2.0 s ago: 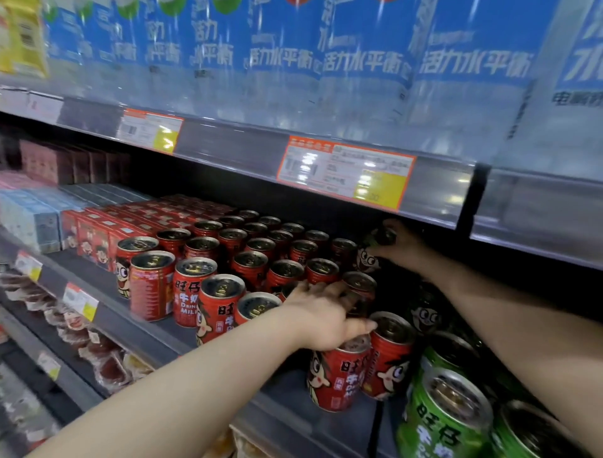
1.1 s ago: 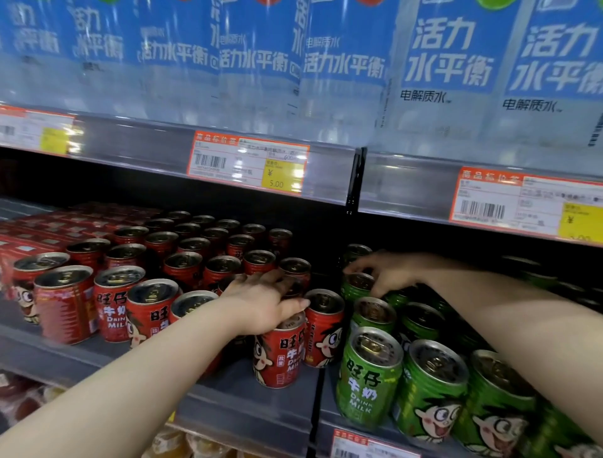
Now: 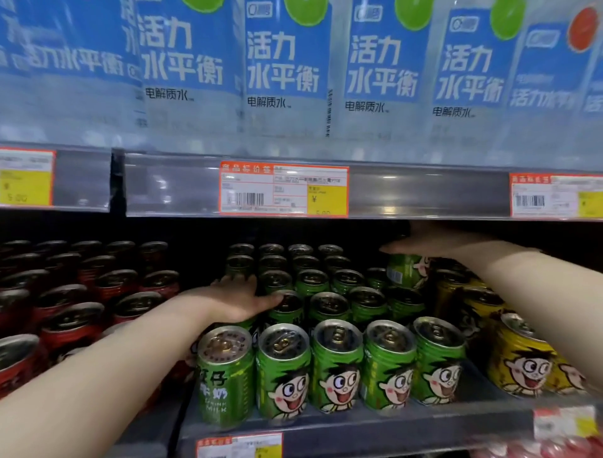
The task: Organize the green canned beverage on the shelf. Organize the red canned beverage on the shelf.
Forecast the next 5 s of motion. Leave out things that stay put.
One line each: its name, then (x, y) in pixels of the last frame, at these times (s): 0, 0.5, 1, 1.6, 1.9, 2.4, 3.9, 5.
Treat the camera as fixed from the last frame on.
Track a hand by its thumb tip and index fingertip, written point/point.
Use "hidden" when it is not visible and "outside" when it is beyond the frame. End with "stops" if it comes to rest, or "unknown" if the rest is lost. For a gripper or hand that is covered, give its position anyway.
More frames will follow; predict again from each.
green milk can: (408, 268) (375, 250) (377, 260) (380, 273) (381, 281) (381, 281) hidden hidden
left hand: (285, 296)/(257, 274) (310, 299)/(294, 278) (313, 315)/(289, 289) (295, 293)/(292, 285) (306, 362)/(283, 304) (293, 371)/(285, 307) (59, 394)/(48, 318) outside
right hand: (377, 246)/(392, 226) (357, 234)/(369, 239) (349, 264)/(355, 267) (365, 285)/(353, 273) (386, 383)/(369, 314) (377, 386)/(370, 310) (163, 390)/(163, 328) outside

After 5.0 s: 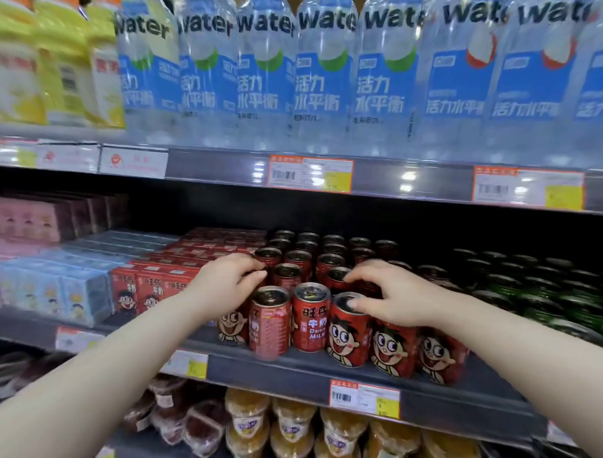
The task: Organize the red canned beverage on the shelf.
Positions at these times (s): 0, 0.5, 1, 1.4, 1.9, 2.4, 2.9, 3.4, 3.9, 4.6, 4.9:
red milk can: (311, 317) (309, 318) (307, 318) (310, 325) (309, 332) stops
left hand: (268, 270)/(265, 263) (275, 338)/(275, 276) (274, 331)/(280, 278) (276, 330)/(277, 276) (249, 311)/(241, 266) (236, 322)/(239, 280) (245, 313)/(232, 272) (231, 314)/(245, 277) (238, 313)/(229, 279) (235, 311)/(241, 279) (224, 319)/(243, 279)
right hand: (345, 302)/(338, 277) (301, 324)/(303, 274) (306, 323)/(302, 278) (317, 332)/(299, 290) (246, 305)/(274, 284) (259, 315)/(255, 276) (254, 320)/(252, 276) (263, 322)/(254, 276) (263, 323)/(257, 275) (265, 325)/(255, 281) (252, 321)/(260, 277)

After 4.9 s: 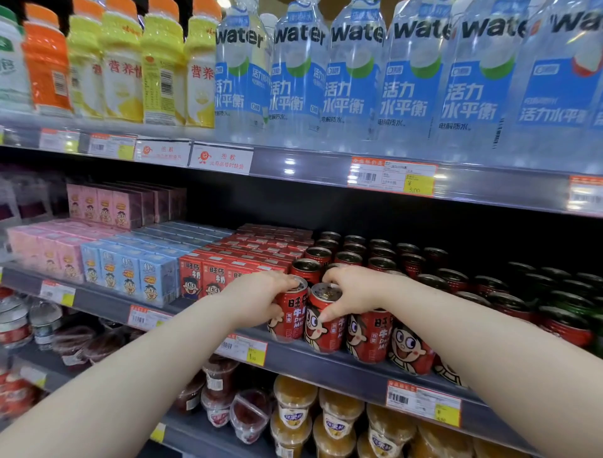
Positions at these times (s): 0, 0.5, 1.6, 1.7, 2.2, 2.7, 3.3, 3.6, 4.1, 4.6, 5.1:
red milk can: (325, 318) (325, 318) (335, 309) stops
red milk can: (369, 331) (368, 326) (372, 318) stops
red milk can: (452, 369) (452, 369) (462, 348) stops
red milk can: hidden hidden hidden hidden hidden hidden (400, 284) (393, 286) (375, 285) stops
left hand: (286, 310)/(303, 275) (341, 316)/(332, 269) (432, 340)/(428, 286) (431, 344)/(432, 295) (479, 352)/(463, 296) (481, 351)/(467, 303) (343, 274)/(334, 256) (351, 280)/(340, 257) (349, 289)/(349, 266) (380, 277)/(374, 259) (394, 289)/(388, 273)
right hand: (315, 314)/(318, 274) (357, 317)/(356, 276) (462, 345)/(447, 299) (459, 343)/(443, 299) (507, 351)/(518, 318) (495, 314)/(501, 314) (395, 291)/(387, 259) (384, 288)/(383, 267) (371, 293)/(371, 269) (430, 292)/(432, 268) (415, 303)/(398, 275)

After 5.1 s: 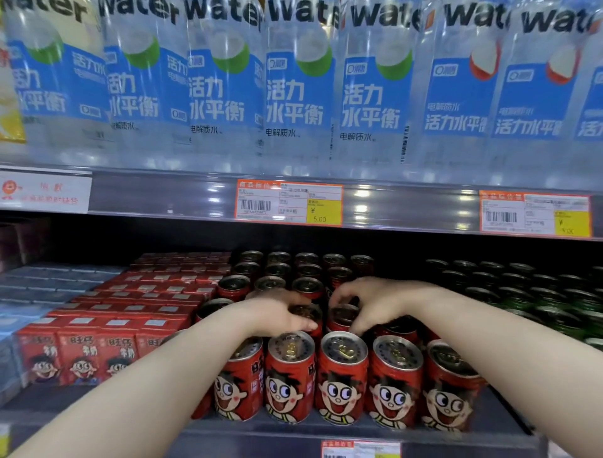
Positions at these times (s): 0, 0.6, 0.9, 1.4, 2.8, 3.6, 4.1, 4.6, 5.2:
red milk can: (477, 353) (477, 353) (477, 353) (477, 353) (477, 353) (473, 341) (412, 304) (406, 302) hidden
left hand: (321, 321)/(314, 298) (361, 327)/(354, 304) (383, 318)/(377, 293) (333, 289)/(334, 277) (330, 312)/(325, 291) (330, 310)/(327, 291) (329, 309)/(325, 291) (330, 307)/(325, 289) (263, 328)/(264, 300)
right hand: (345, 334)/(325, 300) (383, 319)/(383, 301) (422, 322)/(423, 303) (392, 293)/(390, 278) (394, 304)/(400, 279) (482, 345)/(445, 306) (407, 298)/(397, 283) (390, 299)/(389, 280) (344, 326)/(338, 297)

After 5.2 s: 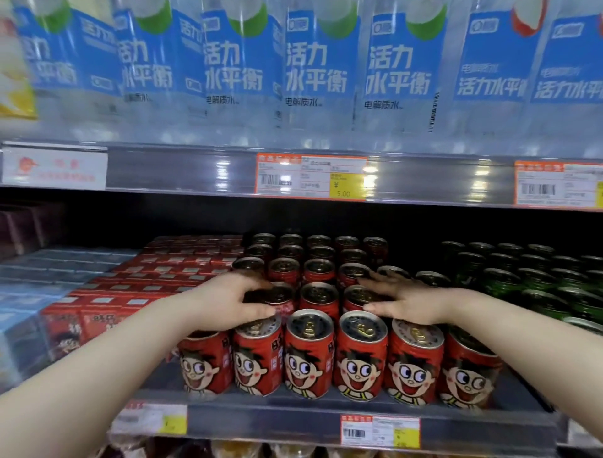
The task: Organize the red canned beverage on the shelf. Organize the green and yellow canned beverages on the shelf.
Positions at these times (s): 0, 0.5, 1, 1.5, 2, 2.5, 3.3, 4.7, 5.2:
green milk can: (581, 366) (581, 366) (581, 366) (581, 366) (581, 366) (581, 366) (581, 366) (597, 369) (600, 371)
red milk can: (205, 360) (206, 357) (205, 355) (203, 355) (201, 343) (201, 343) hidden hidden hidden
red milk can: (257, 355) (257, 355) (257, 355) (249, 359) (251, 333) (251, 333) hidden hidden hidden
red milk can: (309, 353) (305, 362) (302, 363) (302, 332) (303, 301) hidden hidden hidden hidden
red milk can: (361, 356) (361, 356) (361, 356) (360, 356) (359, 356) (349, 357) hidden hidden hidden
left hand: (279, 308)/(279, 281) (243, 358)/(251, 302) (217, 359)/(236, 293) (213, 363)/(233, 291) (353, 372)/(367, 302) (357, 390)/(370, 338) outside/(587, 316) outside/(598, 322) outside/(602, 316)
right hand: (360, 306)/(353, 278) (263, 355)/(268, 301) (281, 356)/(261, 292) (234, 355)/(234, 305) (394, 344)/(406, 304) (402, 359)/(411, 310) outside outside outside

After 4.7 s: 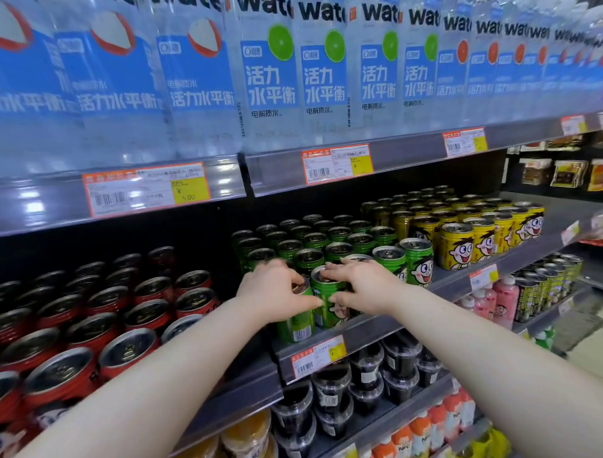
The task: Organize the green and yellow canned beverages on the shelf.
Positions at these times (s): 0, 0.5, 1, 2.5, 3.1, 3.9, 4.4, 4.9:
green milk can: (296, 314) (298, 315) (305, 308) (325, 306) (325, 306) hidden hidden hidden
yellow milk can: (481, 239) (481, 239) (481, 239) (481, 239) (481, 239) (479, 240) (474, 241) (476, 252)
left hand: (317, 298)/(306, 274) (313, 296)/(309, 269) (293, 307)/(302, 281) (343, 287)/(311, 259) (381, 270)/(361, 252) (491, 236)/(469, 210) (502, 233)/(474, 218) (521, 224)/(487, 205)
right hand: (326, 294)/(315, 265) (327, 294)/(316, 266) (327, 295)/(315, 269) (364, 281)/(345, 248) (425, 258)/(404, 239) (509, 231)/(489, 207) (504, 234)/(472, 212) (521, 204)/(496, 193)

